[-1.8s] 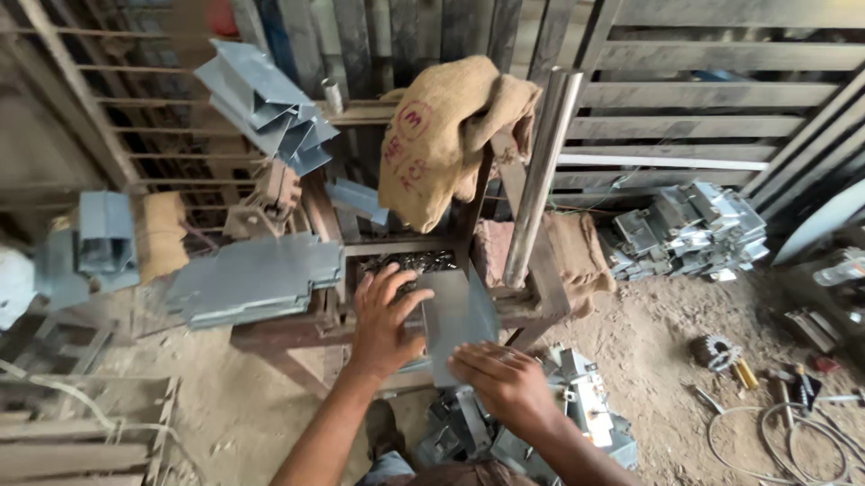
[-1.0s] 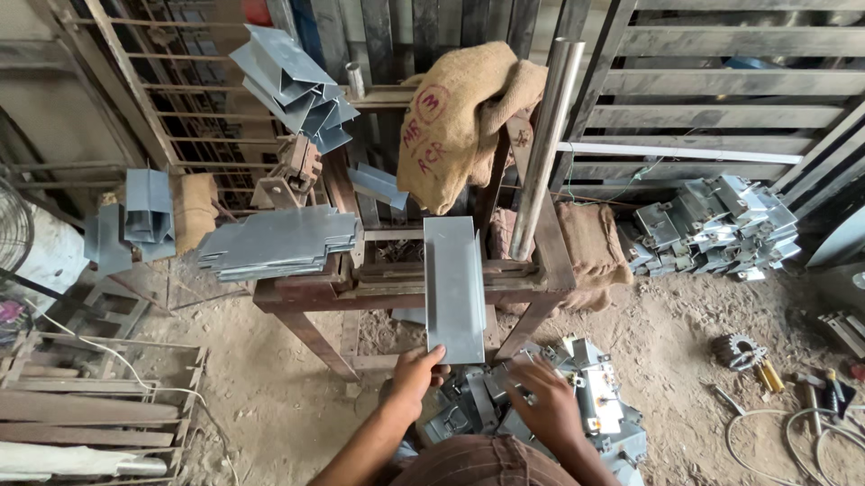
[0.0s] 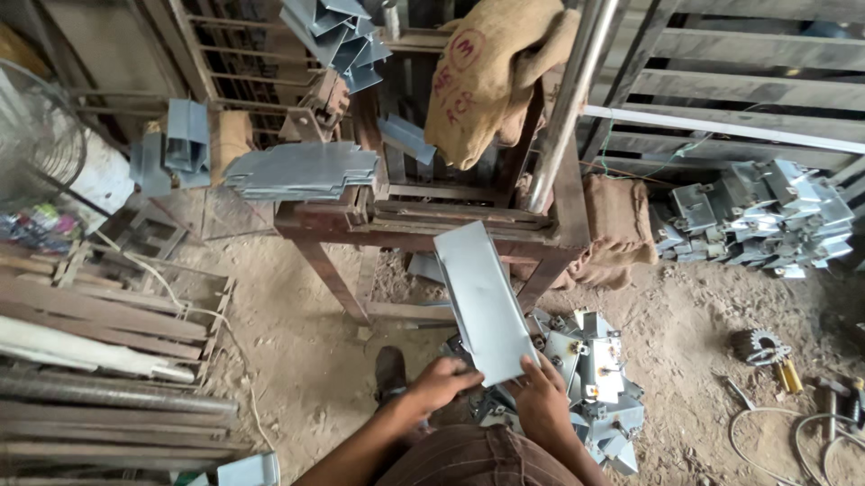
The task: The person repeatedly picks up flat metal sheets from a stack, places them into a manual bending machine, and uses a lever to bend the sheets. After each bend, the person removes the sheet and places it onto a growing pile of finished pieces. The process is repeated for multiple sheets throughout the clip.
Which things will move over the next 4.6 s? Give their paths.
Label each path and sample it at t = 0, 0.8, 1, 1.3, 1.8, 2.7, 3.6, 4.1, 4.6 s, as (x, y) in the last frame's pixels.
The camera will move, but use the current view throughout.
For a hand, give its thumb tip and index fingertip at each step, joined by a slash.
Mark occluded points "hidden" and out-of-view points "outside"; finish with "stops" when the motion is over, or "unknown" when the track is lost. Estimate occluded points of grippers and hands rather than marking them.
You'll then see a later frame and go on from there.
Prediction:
bent sheet metal channel: (484, 302) (470, 348) (457, 291) hidden hidden hidden hidden hidden hidden
notched gray metal sheet: (300, 165) (300, 165) (300, 165) (300, 165) (296, 150) (313, 157) (306, 150) (308, 127) (301, 125)
left hand: (481, 375)/(479, 379) (318, 371)/(321, 375) (303, 333)/(307, 329) (283, 266)/(290, 264) (291, 180)/(292, 171) (275, 184)/(286, 170) (268, 174)/(281, 158) (296, 121)/(314, 106) (301, 118)/(296, 122)
right hand: (527, 359)/(515, 347) (487, 372)/(491, 371) (466, 294)/(474, 293) (461, 300)/(460, 299) (455, 326)/(455, 325) (447, 332)/(444, 331) (445, 331)/(441, 329) (449, 324)/(444, 322) (457, 335)/(453, 332)

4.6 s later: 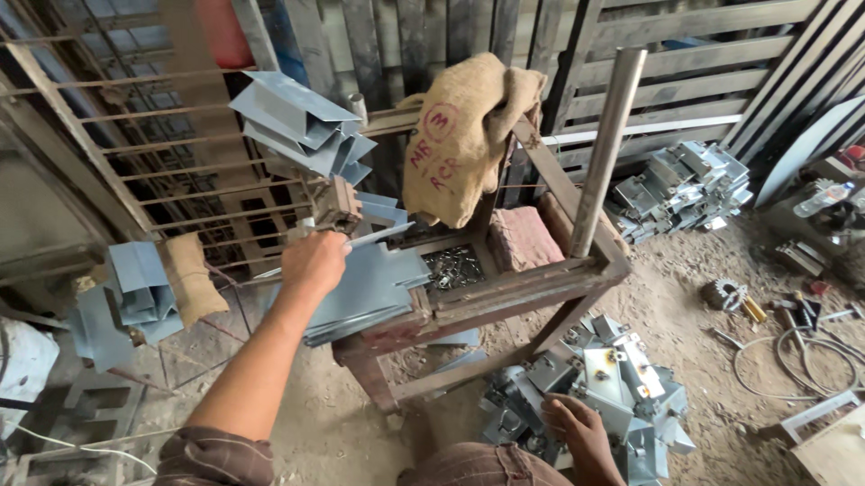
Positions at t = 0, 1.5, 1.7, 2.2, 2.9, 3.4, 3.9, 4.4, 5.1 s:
notched gray metal sheet: (338, 250) (525, 356) (524, 354) (539, 354) (552, 351) (538, 335) (528, 335) (509, 323) (502, 324)
left hand: (349, 246)/(342, 251) (484, 383)/(489, 381) (483, 371)/(489, 365) (495, 372)/(503, 372) (510, 370)/(515, 370) (501, 346)/(511, 347) (481, 337)/(484, 344) (461, 310)/(469, 317) (459, 330)/(454, 326)
right hand: (557, 401)/(546, 398) (602, 349)/(581, 351) (599, 345)/(579, 349) (612, 341)/(588, 344) (608, 323)/(605, 336) (595, 308)/(588, 321) (584, 323)/(570, 339) (561, 328)/(544, 339) (584, 323)/(569, 329)

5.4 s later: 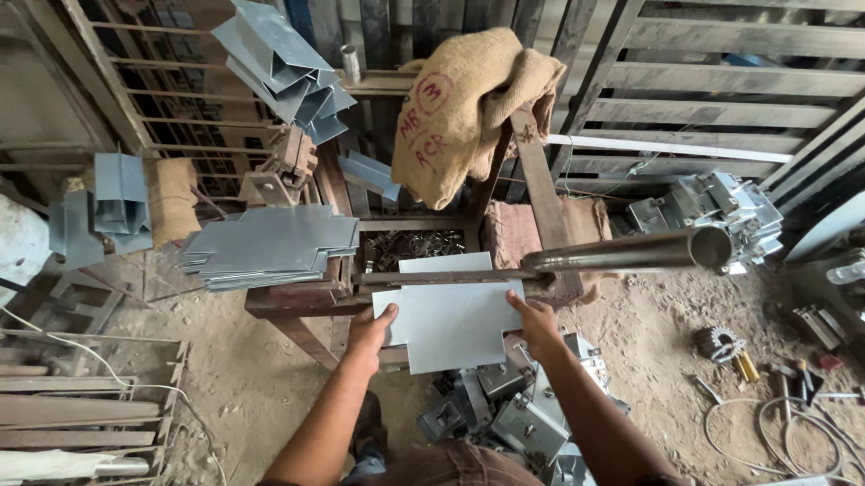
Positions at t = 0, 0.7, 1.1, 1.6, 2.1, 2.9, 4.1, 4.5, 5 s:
notched gray metal sheet: (450, 313) (437, 316) (437, 318) (447, 316) (447, 317) (429, 316) (445, 314) stops
right hand: (510, 293)/(509, 303) (497, 296)/(499, 310) (497, 293)/(502, 308) (502, 294)/(507, 304) (500, 294)/(509, 303) (489, 291)/(500, 309) (497, 290)/(499, 303) (503, 291)/(506, 302) (505, 294)/(505, 306)

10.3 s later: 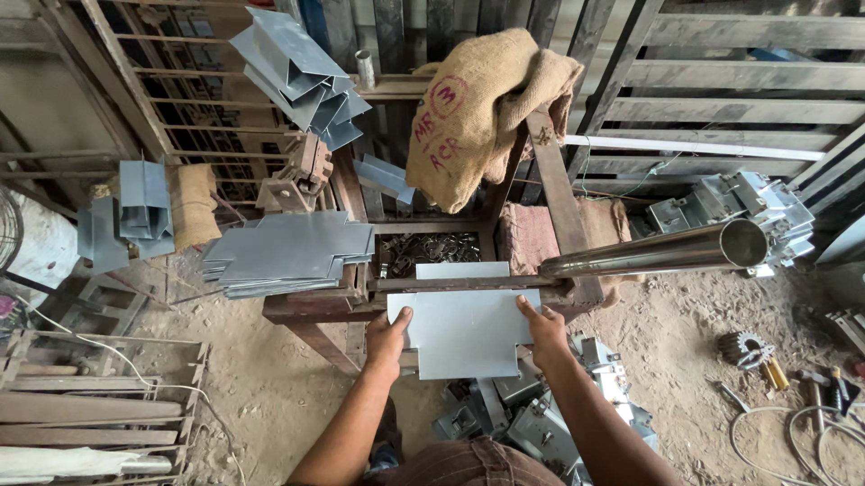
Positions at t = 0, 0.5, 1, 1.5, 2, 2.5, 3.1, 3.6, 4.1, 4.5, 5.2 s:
notched gray metal sheet: (465, 320) (464, 318) (441, 313) (458, 309) (458, 312) (470, 312) (465, 321) (426, 320) (439, 310) (440, 316) (476, 285)
steel pipe lever: (650, 255) (650, 255) (614, 245) (654, 276) (646, 367) (621, 350) (570, 386) (534, 373) (539, 363) (544, 364) (604, 255)
left hand: (409, 310)/(410, 306) (412, 309)/(414, 304) (423, 352)/(399, 318) (484, 372)/(485, 324) (484, 370)/(485, 323) (495, 367)/(498, 326) (490, 372)/(493, 327) (459, 367)/(465, 324) (463, 368)/(472, 322) (464, 375)/(471, 330) (493, 297)/(474, 288)
right hand: (518, 298)/(537, 308) (521, 299)/(523, 314) (728, 223)/(649, 203) (733, 246)/(642, 252) (632, 446)/(630, 447) (594, 444)/(573, 414) (557, 475)/(551, 439) (519, 461)/(550, 420) (543, 434)/(553, 403) (537, 392)/(547, 373) (646, 283)/(607, 267)

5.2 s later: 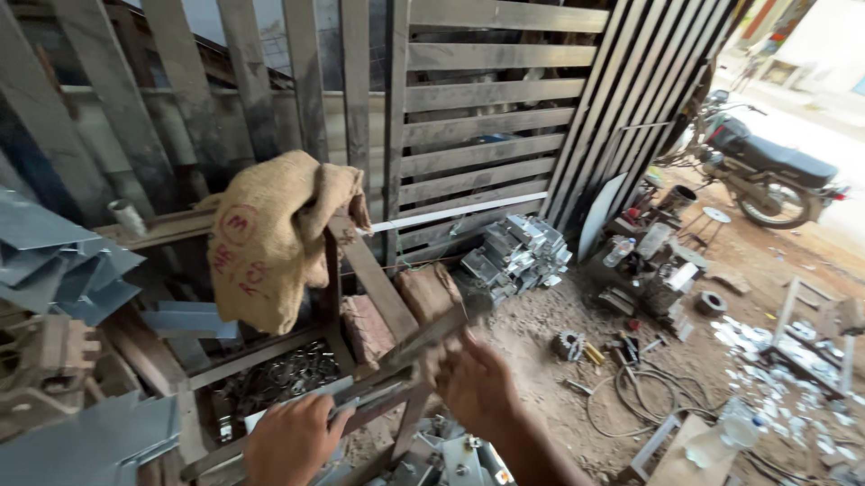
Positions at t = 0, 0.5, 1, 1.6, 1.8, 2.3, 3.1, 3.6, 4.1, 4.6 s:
notched gray metal sheet: (324, 409) (312, 404) (314, 400) (360, 473) (329, 470) (321, 460) (308, 458) (315, 456) (347, 439) (354, 464)
steel pipe lever: (422, 342) (384, 268) stops
left hand: (346, 415)/(324, 413) (342, 374)/(307, 367) (349, 364)/(307, 355) (329, 464)/(285, 463) outside outside (324, 470)/(328, 469) (260, 457)/(245, 441) (283, 453)/(315, 420) (332, 479)/outside
right hand: (468, 342)/(436, 339) (387, 395)/(410, 360) (376, 388)/(380, 386) (419, 466)/(399, 466) (416, 462)/(391, 477) (390, 483)/(360, 472) outside (394, 480)/outside (415, 468)/(397, 459) (413, 464)/(414, 454)

